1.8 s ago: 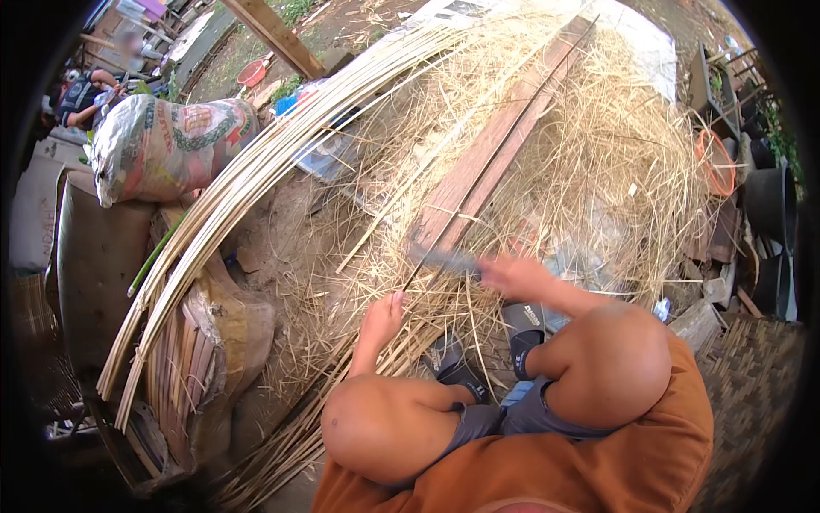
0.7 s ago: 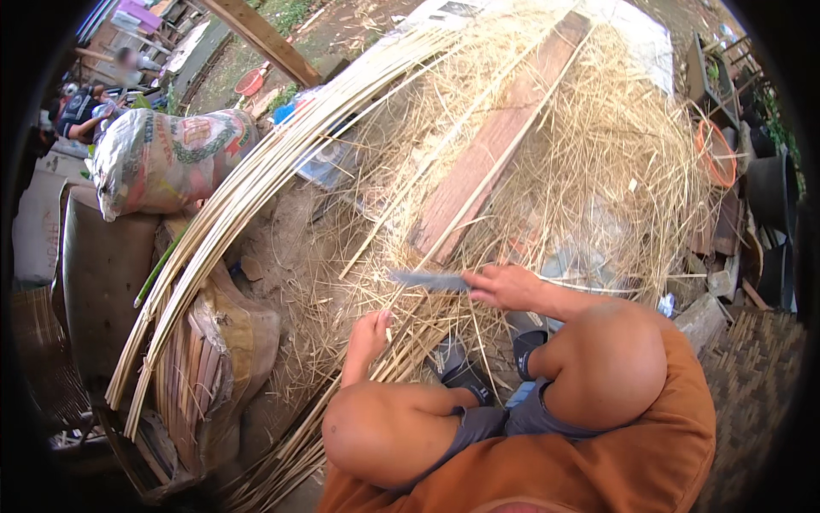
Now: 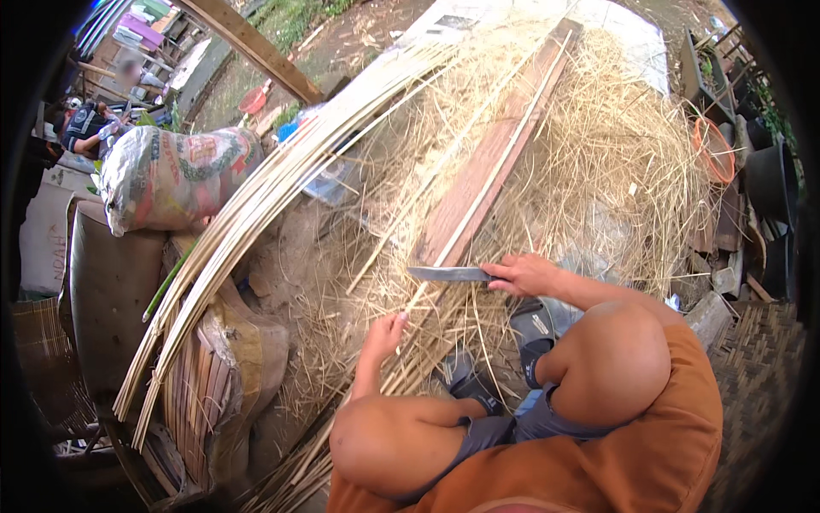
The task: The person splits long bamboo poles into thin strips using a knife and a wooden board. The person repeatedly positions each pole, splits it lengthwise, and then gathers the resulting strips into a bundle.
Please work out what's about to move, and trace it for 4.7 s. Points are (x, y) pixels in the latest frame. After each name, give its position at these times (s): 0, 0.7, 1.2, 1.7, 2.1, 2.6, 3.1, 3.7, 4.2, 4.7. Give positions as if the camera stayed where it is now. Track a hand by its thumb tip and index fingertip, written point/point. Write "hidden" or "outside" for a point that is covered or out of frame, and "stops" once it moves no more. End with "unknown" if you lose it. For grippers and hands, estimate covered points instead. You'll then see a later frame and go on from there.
long knife with dark handle: (466, 273) (540, 177) (513, 188) (543, 168) (457, 297) (456, 286) (485, 245) (468, 263) (466, 285) (527, 184)
thin bamboo strip: (482, 194) (487, 200) (489, 192) (472, 225) (465, 226) (464, 224) (464, 234) (456, 244) (446, 263) (431, 271)
left hand: (402, 315)/(403, 326) (397, 334)/(390, 343) (415, 303)/(414, 320) (384, 353)/(381, 368) (421, 308)/(414, 318) (411, 317)/(407, 330) (413, 316)/(412, 324) (414, 305)/(417, 319) (426, 300)/(420, 306) (395, 328)/(389, 333)
right hand: (501, 256)/(492, 239) (552, 199)/(553, 189) (533, 209)/(534, 203) (555, 188)/(556, 179) (487, 313)/(475, 295) (488, 279)/(482, 261) (509, 250)/(507, 235) (500, 260)/(496, 248) (497, 285)/(488, 265) (546, 204)/(545, 188)

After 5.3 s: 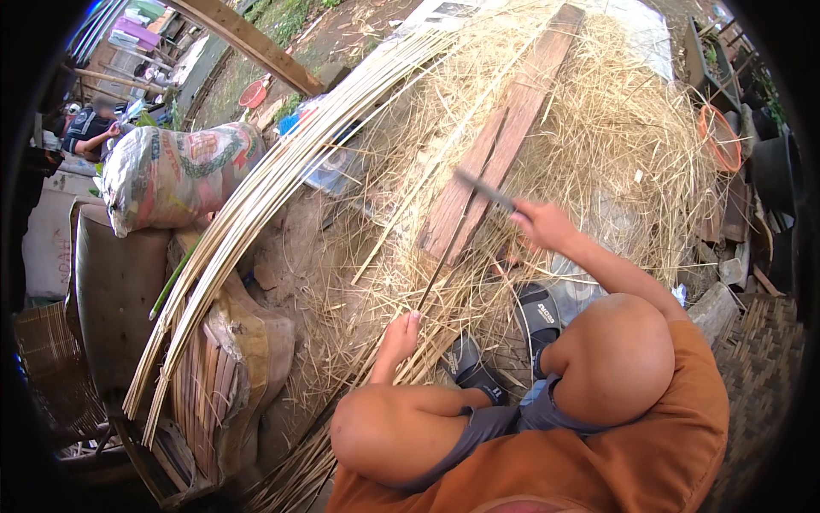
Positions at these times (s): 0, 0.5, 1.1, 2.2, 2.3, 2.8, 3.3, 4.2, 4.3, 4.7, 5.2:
long knife with dark handle: (497, 198) (518, 165) (533, 159) (514, 175) (518, 178) (542, 170) (482, 233) (535, 166) (522, 179) (530, 202) (529, 215)
thin bamboo strip: (432, 282) (419, 296) (418, 293) (389, 340) (394, 340) (439, 330) (415, 287) (408, 306) (400, 335) hidden hidden
thin bamboo strip: (446, 149) (446, 149) (446, 149) (446, 149) (446, 149) (446, 149) (446, 149) (446, 149) (446, 149) (446, 149) (491, 98)
left hand: (414, 313)/(412, 325) (400, 329)/(399, 342) (408, 319)/(402, 327) (367, 374)/(368, 383) (374, 365)/(375, 372) (437, 340)/(430, 337) (417, 291)/(413, 300) (411, 304)/(409, 320) (398, 337)/(402, 353) (348, 299)/(343, 299) (368, 269)/(364, 261)
right hand: (514, 219)/(511, 201) (532, 187)/(535, 179) (548, 181)/(549, 168) (531, 197)/(535, 188) (536, 203)/(539, 193) (556, 201)/(557, 192) (503, 257)/(502, 238) (546, 186)/(550, 177) (539, 202)/(541, 191) (539, 230)/(542, 214) (537, 248)/(545, 230)

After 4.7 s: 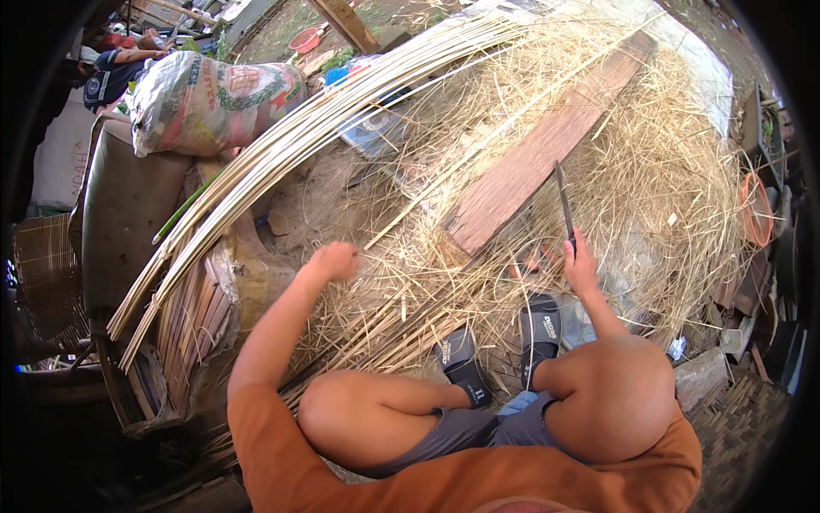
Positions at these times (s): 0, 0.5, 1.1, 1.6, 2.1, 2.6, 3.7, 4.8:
long knife with dark handle: (566, 212) (561, 225) (566, 210) (513, 251) (516, 190) (509, 195) (495, 194) (444, 299)
thin bamboo strip: (484, 141) (548, 104) (566, 79) (557, 145) (556, 136) (555, 135) (554, 139) (561, 138)
left hand: (359, 261)/(353, 259) (386, 235)/(383, 225) (417, 201)/(417, 208) (533, 170)/(515, 172) (551, 146)/(547, 144) (548, 151)/(546, 144) (557, 141)/(553, 150) (565, 142)/(556, 151)
right hand: (568, 243)/(575, 227) (561, 260)/(573, 244) (550, 249)/(560, 238) (518, 275)/(513, 274) (530, 252)/(529, 249) (524, 272)/(520, 273) (505, 288)/(504, 286) (504, 322)/(509, 326)

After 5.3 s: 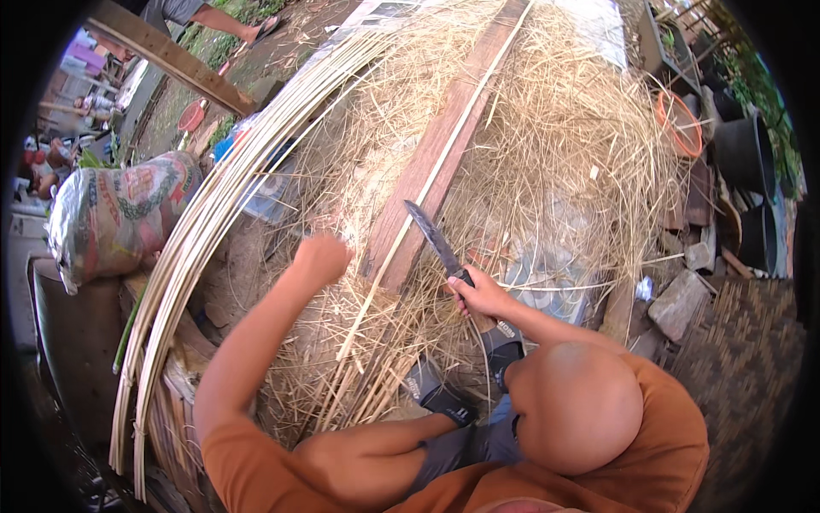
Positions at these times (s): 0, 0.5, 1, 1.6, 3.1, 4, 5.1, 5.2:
long knife with dark handle: (442, 249) (453, 202) (486, 162) (484, 151) (437, 209) (513, 133) (453, 183) (401, 288)
thin bamboo strip: (447, 145) (431, 166) (429, 182) (421, 184) (423, 188) (430, 163) (403, 237) (397, 238)
left hand: (359, 253)/(341, 257) (370, 316)/(383, 329) (352, 345)/(357, 354) (358, 343)/(358, 356) (347, 374)/(349, 389) (361, 335)/(358, 340) (345, 383)/(333, 384) (362, 349)/(353, 354)
right hand: (448, 281)/(453, 282) (474, 234)/(476, 215) (486, 204)/(488, 191) (494, 194)/(496, 184) (468, 225)/(467, 209) (526, 174)/(531, 157) (473, 211)/(473, 195) (443, 258)/(441, 238)

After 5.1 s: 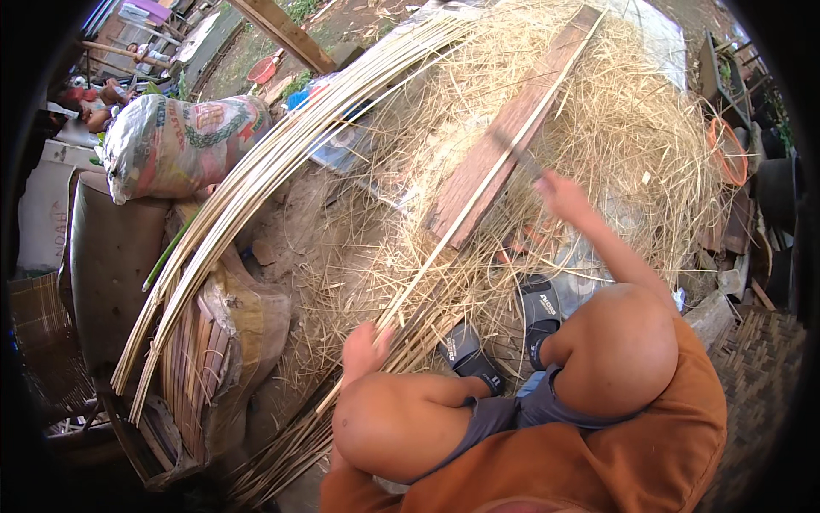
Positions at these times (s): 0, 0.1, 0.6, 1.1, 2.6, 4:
long knife with dark handle: (525, 160) (461, 248) (463, 261) (565, 122) (498, 178) (464, 266)
thin bamboo strip: (477, 195) (469, 198) (476, 192) (473, 202) (475, 192) (462, 206)
left hand: (387, 330)/(373, 330) (412, 299)/(401, 303) (415, 278)/(412, 292) (385, 319)/(381, 331) (390, 313)/(390, 324) (418, 280)/(417, 292)
right hand: (540, 188)/(541, 176) (505, 226)/(505, 209) (499, 261)/(496, 240) (569, 145)/(573, 142) (521, 202)/(520, 188) (505, 249)/(500, 229)

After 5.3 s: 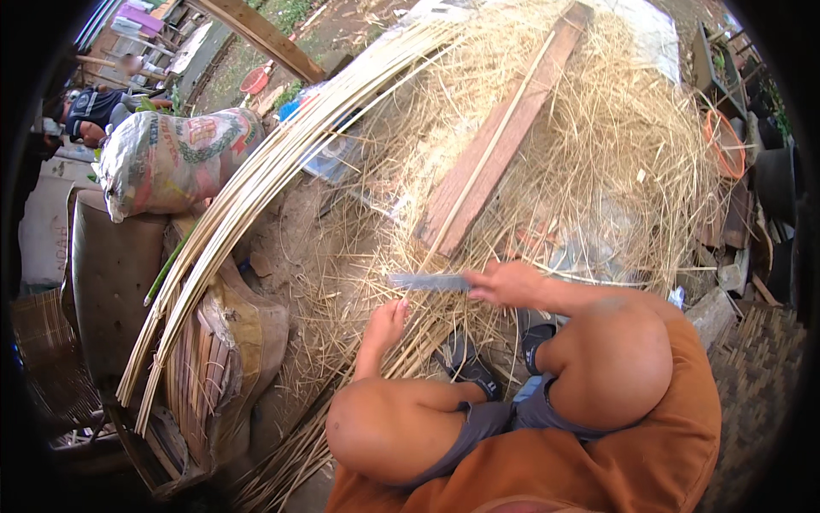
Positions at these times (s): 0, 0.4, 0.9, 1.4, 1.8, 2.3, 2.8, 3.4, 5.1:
long knife with dark handle: (446, 282) (461, 252) (541, 150) (542, 155) (485, 211) (541, 133) (455, 264) (487, 196) (596, 234)
thin bamboo strip: (445, 231) (449, 230) (432, 259) (433, 260) (422, 272) (415, 280) (417, 280) (414, 293) (329, 379)
left hand: (401, 312)/(399, 325) (407, 296)/(407, 311) (391, 317)/(391, 326) (408, 301)/(402, 303) (401, 304)/(400, 316) (388, 321)/(386, 340) (409, 297)/(401, 305) (402, 315)/(401, 329) (317, 405)/(312, 399)
right hand: (484, 263)/(479, 246) (494, 246)/(493, 231) (546, 176)/(548, 170) (547, 187)/(546, 176) (509, 235)/(505, 215) (552, 163)/(555, 157) (494, 258)/(489, 237) (513, 228)/(510, 213) (574, 196)/(573, 190)

